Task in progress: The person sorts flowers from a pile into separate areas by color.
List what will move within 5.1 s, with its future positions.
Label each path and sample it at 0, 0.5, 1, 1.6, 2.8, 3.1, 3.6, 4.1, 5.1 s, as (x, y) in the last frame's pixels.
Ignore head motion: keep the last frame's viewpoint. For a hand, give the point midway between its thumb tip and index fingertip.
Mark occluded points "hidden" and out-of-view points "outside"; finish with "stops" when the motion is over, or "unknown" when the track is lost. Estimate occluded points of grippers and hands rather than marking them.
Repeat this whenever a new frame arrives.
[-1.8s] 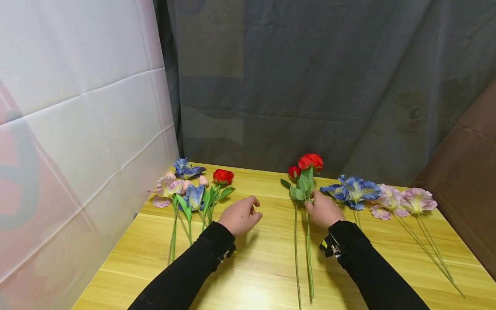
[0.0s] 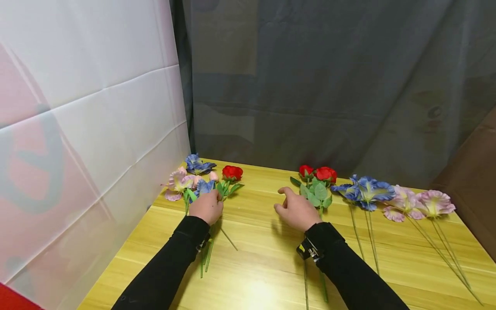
blue iris: (205, 187) (204, 188) (204, 186) (221, 177) (274, 179) (273, 177) (294, 175) (352, 173) (373, 189)
left hand: (225, 202) (218, 205) (215, 206) (224, 194) (278, 199) (281, 199) (276, 200) (271, 201) (268, 201)
right hand: (282, 199) (283, 200) (282, 201) (280, 201) (277, 207) (281, 204) (305, 201) (360, 199) (375, 214)

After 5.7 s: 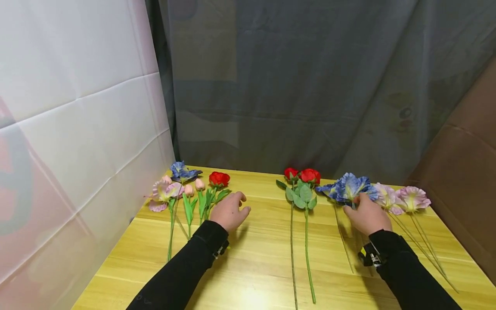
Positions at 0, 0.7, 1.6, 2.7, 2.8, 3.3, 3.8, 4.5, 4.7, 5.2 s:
blue iris: (183, 173) (183, 173) (183, 173) (214, 155) (222, 156) (259, 162) (264, 164) (288, 156) (309, 150) (352, 163)
left hand: (253, 204) (233, 205) (181, 207) (211, 194) (219, 196) (253, 204) (263, 211) (259, 207) (256, 206) (254, 208)
right hand: (354, 206) (275, 201) (261, 207) (260, 205) (259, 205) (257, 200) (261, 202) (295, 196) (315, 191) (360, 203)

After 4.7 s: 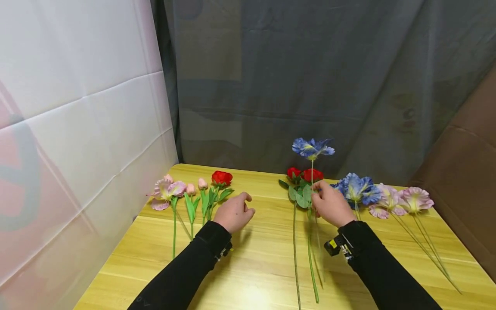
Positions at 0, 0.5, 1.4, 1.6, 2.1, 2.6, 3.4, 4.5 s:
blue iris: (312, 150) (356, 163) (347, 177) stops
red rose: (215, 193) (215, 193) (215, 193) (215, 193) (215, 193) (215, 193) (216, 196) (224, 184)
left hand: (259, 206) (257, 207) (255, 207) (255, 207) (252, 206) (238, 205) (215, 225) (221, 213)
right hand: (318, 191) (364, 203) (367, 211) (367, 210) (346, 204) (299, 200) (265, 205) (269, 205)

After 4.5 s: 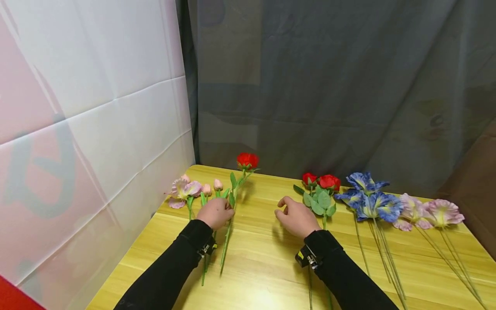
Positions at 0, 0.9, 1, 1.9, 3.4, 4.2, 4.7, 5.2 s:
red rose: (238, 184) (279, 186) (280, 186) (306, 188) (317, 193) stops
pink tulip: (219, 192) (219, 192) (219, 192) (219, 192) (219, 192) (219, 192) (217, 205) (217, 206)
left hand: (234, 214) (276, 219) (279, 220) (273, 220) (266, 219) (230, 219) (221, 221) (219, 223)
right hand: (283, 209) (278, 211) (279, 212) (312, 215) (313, 209) (277, 212) (275, 213) (276, 216)

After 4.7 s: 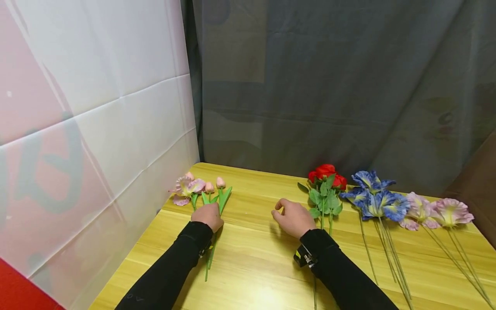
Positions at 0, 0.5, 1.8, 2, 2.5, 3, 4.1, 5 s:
pink tulip: (221, 203) (221, 204) (267, 197) (268, 196) (275, 197) (277, 199) (275, 192) (275, 192)
left hand: (225, 219) (223, 221) (270, 216) (272, 216) (268, 215) (263, 215) (239, 210) (208, 214)
right hand: (279, 212) (280, 215) (271, 212) (273, 212) (281, 212) (283, 212) (267, 204) (259, 210)

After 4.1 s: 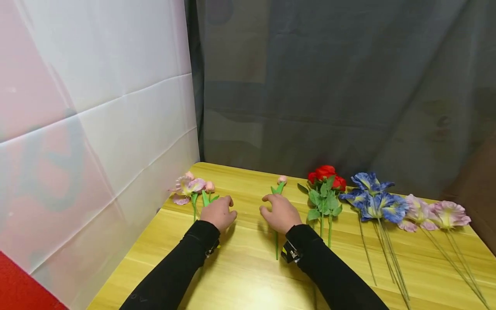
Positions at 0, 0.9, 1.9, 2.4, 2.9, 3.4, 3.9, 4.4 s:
pink tulip: (208, 200) (207, 206) (240, 199) (255, 193) (262, 190) (271, 191) (269, 197) (269, 192)
left hand: (239, 209) (208, 213) (245, 203) (261, 202) (267, 203) (259, 201) (255, 202) (251, 203)
right hand: (267, 204) (259, 211) (257, 210) (260, 213) (272, 214) (282, 209) (280, 209) (278, 200)

